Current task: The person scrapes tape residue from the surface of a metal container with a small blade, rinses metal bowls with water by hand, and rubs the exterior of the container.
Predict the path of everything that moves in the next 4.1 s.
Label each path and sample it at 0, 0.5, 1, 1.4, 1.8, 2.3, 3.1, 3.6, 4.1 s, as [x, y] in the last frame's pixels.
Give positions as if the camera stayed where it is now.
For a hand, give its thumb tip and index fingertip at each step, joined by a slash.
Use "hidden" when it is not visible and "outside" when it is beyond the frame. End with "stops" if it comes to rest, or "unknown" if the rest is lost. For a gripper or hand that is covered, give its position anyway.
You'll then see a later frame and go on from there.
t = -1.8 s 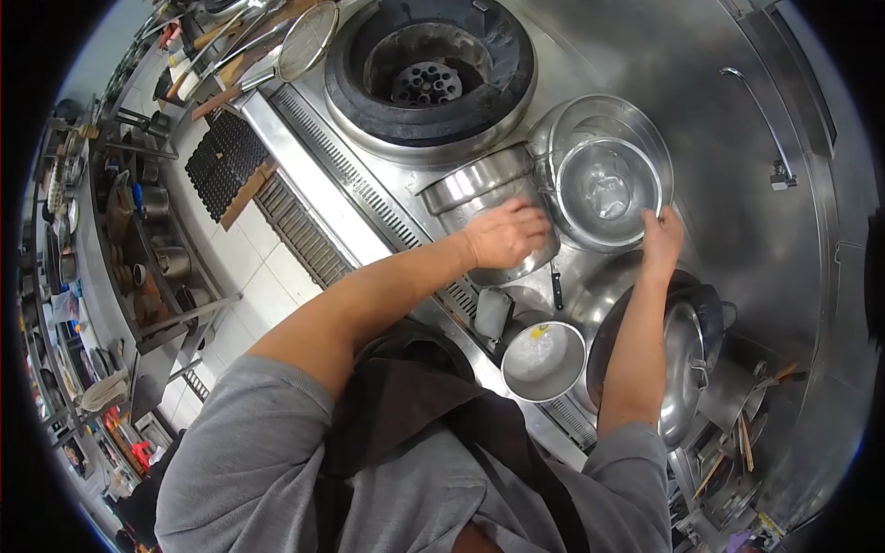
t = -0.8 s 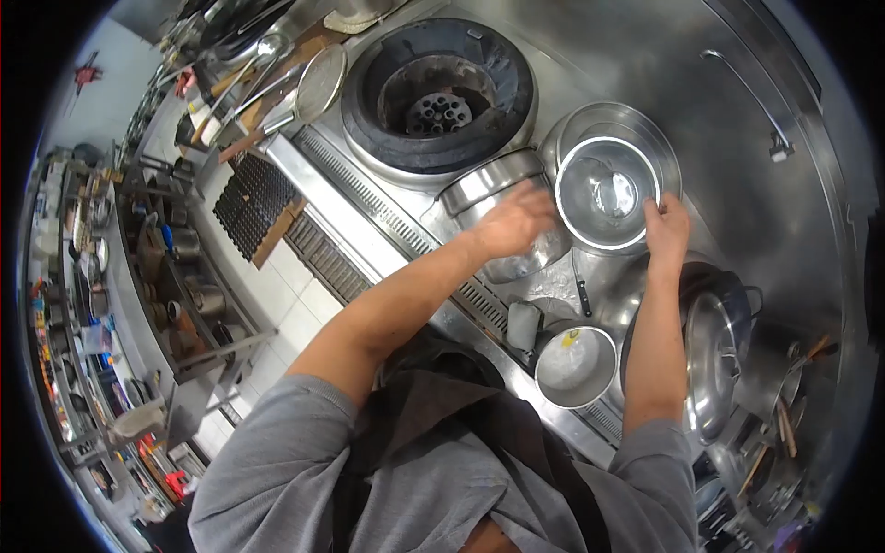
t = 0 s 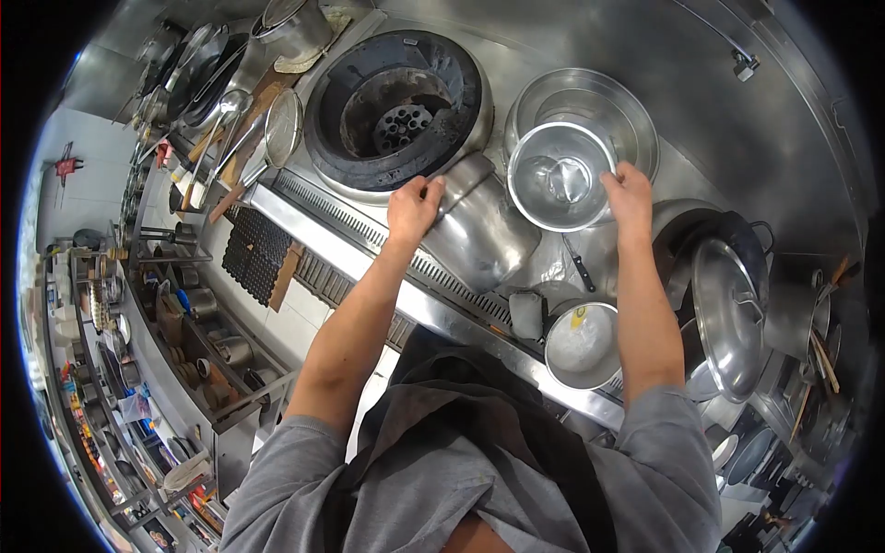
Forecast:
tall steel pot with ridged collar: [477, 224] [498, 236] [486, 222] [463, 240] [457, 249] [458, 222] [488, 212] [493, 212] [498, 211]
small steel bowl: [561, 177] [585, 149] [587, 134] [618, 133] [582, 156] [588, 141] [559, 147] [594, 263] [591, 260]
left hand: [443, 182]/[434, 192] [496, 305]/[493, 301] [487, 285]/[483, 279] [381, 221]/[389, 226] [375, 236]/[383, 238] [454, 233]/[446, 240] [485, 221]/[486, 212] [469, 267]/[472, 253] [473, 261]/[481, 250]
right hand: [606, 173]/[618, 184] [624, 156]/[632, 160] [626, 145]/[632, 151] [642, 137]/[646, 137] [603, 153]/[605, 150] [618, 153]/[620, 157] [613, 164]/[622, 169] [632, 263]/[638, 266] [637, 278]/[644, 281]

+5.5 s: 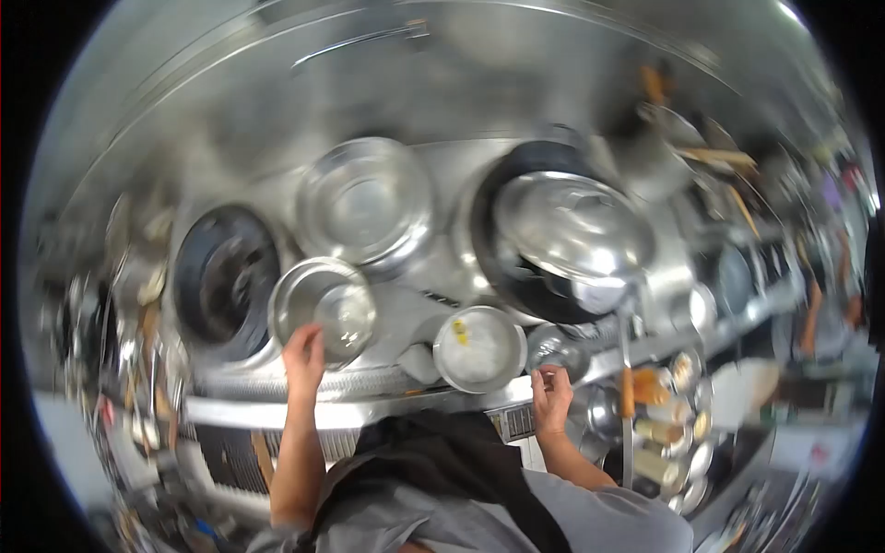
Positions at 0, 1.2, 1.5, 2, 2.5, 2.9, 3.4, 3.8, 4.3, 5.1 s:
large wide-rimmed steel pot: [365, 202] [350, 168] [370, 214] [416, 295] [385, 271] [355, 253] [341, 250] [323, 182] [356, 185] [359, 207]
left hand: [316, 334]/[317, 326] [280, 225]/[284, 223] [308, 300]/[310, 301] [367, 382]/[368, 382] [362, 362]/[370, 364] [367, 351]/[372, 353] [389, 336]/[388, 342] [300, 282]/[305, 281] [286, 212]/[290, 216] [293, 354]/[285, 354]
right hand: [537, 370]/[541, 369] [401, 119]/[409, 124] [417, 150]/[426, 156] [462, 248]/[472, 256] [366, 249]/[399, 237] [262, 281]/[283, 253] [204, 330]/[212, 316] [309, 130]/[332, 119] [396, 133]/[404, 140] [370, 299]/[381, 306]

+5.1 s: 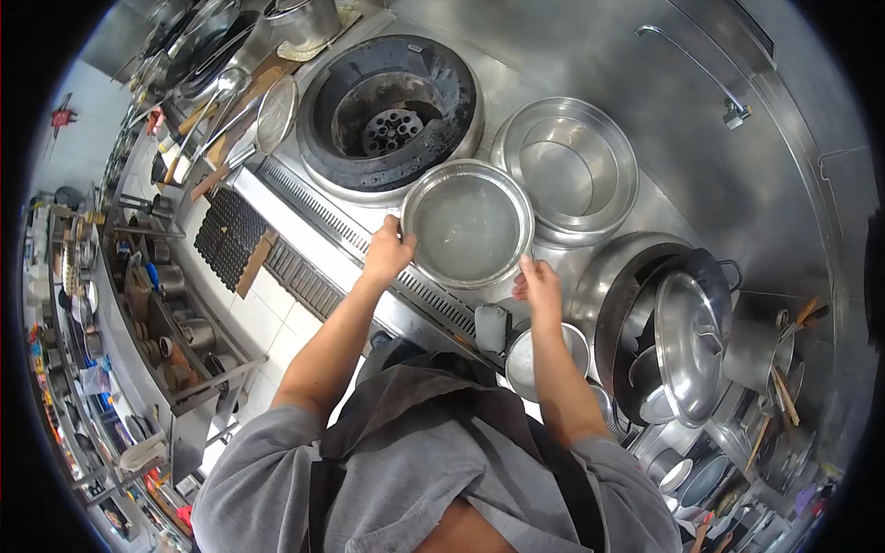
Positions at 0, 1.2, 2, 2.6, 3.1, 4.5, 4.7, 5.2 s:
tall steel pot with ridged collar: [467, 225] [423, 234] [427, 232] [444, 242] [459, 229] [447, 227] stops
small black-handled knife: [544, 286] [544, 286] [544, 286] [545, 276] hidden [453, 257] hidden hidden
left hand: [412, 232]/[400, 222] [433, 269]/[426, 270] [417, 229]/[409, 241] [390, 209]/[399, 220] [386, 211]/[399, 214] [390, 200]/[389, 211] stops
right hand: [528, 256]/[526, 267] [453, 226]/[460, 241] [504, 294]/[519, 286] [556, 278]/[560, 274] [545, 274]/[547, 265] [453, 267]/[448, 247] [443, 258]/[435, 240] [443, 249]/[434, 234]

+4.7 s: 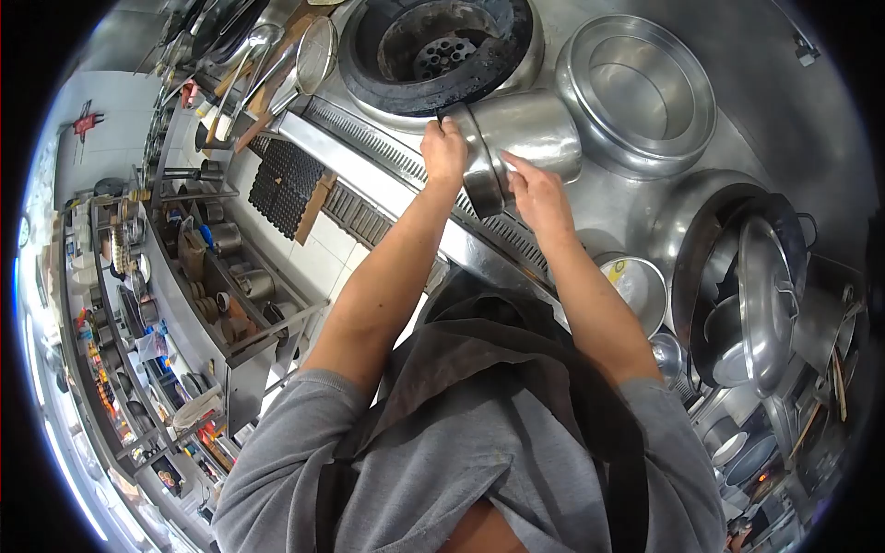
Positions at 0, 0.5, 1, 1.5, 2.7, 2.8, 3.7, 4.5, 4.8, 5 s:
left hand: [446, 117]/[445, 129] [446, 117]/[446, 129] [447, 116]/[446, 129] [447, 116]/[447, 129] [447, 115]/[445, 128] [448, 115]/[447, 127] [448, 112]/[445, 124] [449, 105]/[447, 116] [452, 99]/[453, 109] [468, 135]/[464, 142]
right hand: [511, 176]/[502, 156] [511, 166]/[500, 150] [513, 166]/[500, 144] [517, 165]/[505, 145] [521, 175]/[504, 160] [524, 176]/[506, 161] [523, 172]/[505, 155] [538, 179]/[514, 158] [541, 193]/[517, 173] [531, 191]/[517, 173]

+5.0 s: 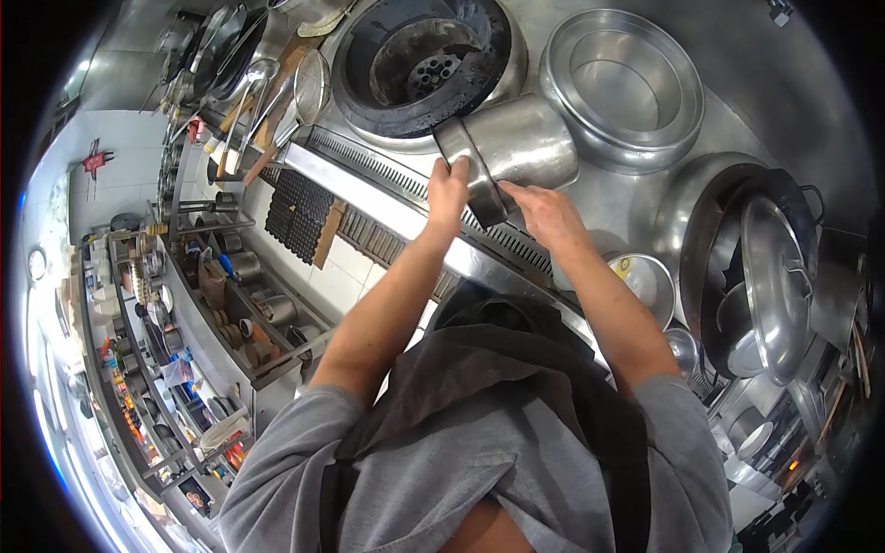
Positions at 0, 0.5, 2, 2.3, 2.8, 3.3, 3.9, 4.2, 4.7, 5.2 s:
tall steel pot with ridged collar: [507, 155] [512, 172] stops
left hand: [455, 152]/[454, 158] [453, 146]/[451, 156] [456, 147]/[455, 157] [456, 147]/[456, 156] [456, 148]/[455, 159] [459, 132]/[459, 146] [461, 129]/[460, 139] stops
right hand: [520, 199]/[504, 183] [518, 182]/[496, 165] [515, 186]/[495, 178] [519, 179]/[496, 169] [525, 198]/[499, 187] [528, 198]/[500, 185] [525, 196]/[498, 186] [526, 195]/[498, 183] [526, 185]/[499, 169] [525, 207]/[497, 193]

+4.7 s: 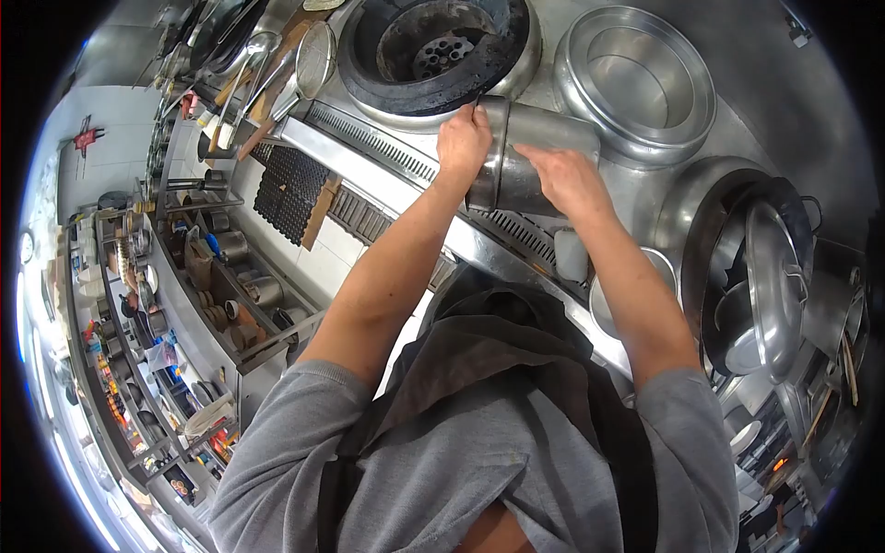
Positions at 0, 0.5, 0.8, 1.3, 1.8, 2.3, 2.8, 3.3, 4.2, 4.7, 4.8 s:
tall steel pot with ridged collar: [534, 158] [534, 158] [535, 158] [534, 157] [533, 151] [535, 152] [530, 151] [529, 150] [520, 178] stops
left hand: [480, 107]/[475, 119] [481, 107]/[476, 117] [481, 104]/[476, 117] [482, 105]/[477, 117] [491, 90]/[485, 104] [488, 109]/[483, 117] [496, 92]/[491, 102] [498, 90]/[491, 102] [489, 96]/[488, 109] stops
right hand: [544, 169]/[517, 152] [541, 192]/[514, 175] [543, 192]/[516, 172] [540, 208]/[513, 196] [541, 174]/[520, 160] [538, 157]/[517, 146] [553, 140]/[526, 124] [547, 146]/[524, 131] [539, 146]/[527, 132] [538, 147]/[526, 133] [543, 142]/[531, 127]

